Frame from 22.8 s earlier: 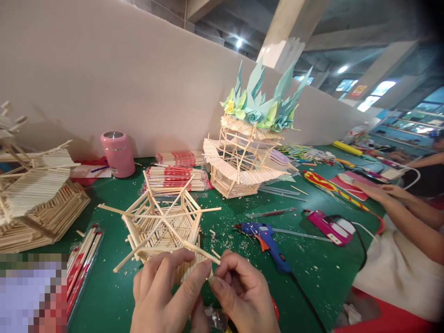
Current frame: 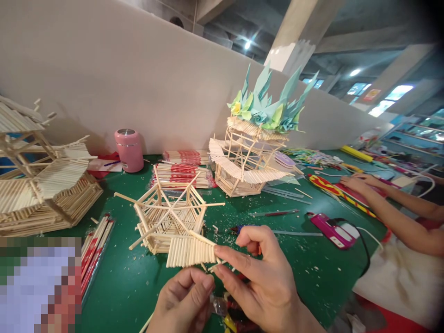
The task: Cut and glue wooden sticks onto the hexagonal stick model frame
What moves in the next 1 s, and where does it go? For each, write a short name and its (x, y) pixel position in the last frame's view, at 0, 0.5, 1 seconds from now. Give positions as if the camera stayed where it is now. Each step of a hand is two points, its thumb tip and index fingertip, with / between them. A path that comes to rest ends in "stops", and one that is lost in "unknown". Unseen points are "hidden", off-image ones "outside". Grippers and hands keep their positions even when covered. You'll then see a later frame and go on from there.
left hand: (213, 275)/(208, 292) (213, 271)/(215, 268) (206, 269)/(206, 281)
right hand: (225, 260)/(215, 249) (236, 259)/(237, 260) (221, 259)/(221, 280)

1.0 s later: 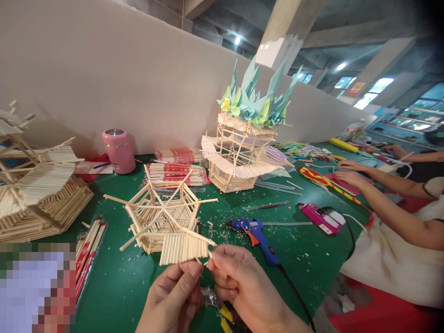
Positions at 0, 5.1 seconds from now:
right hand: (212, 253)/(213, 273) (205, 257)/(215, 261)

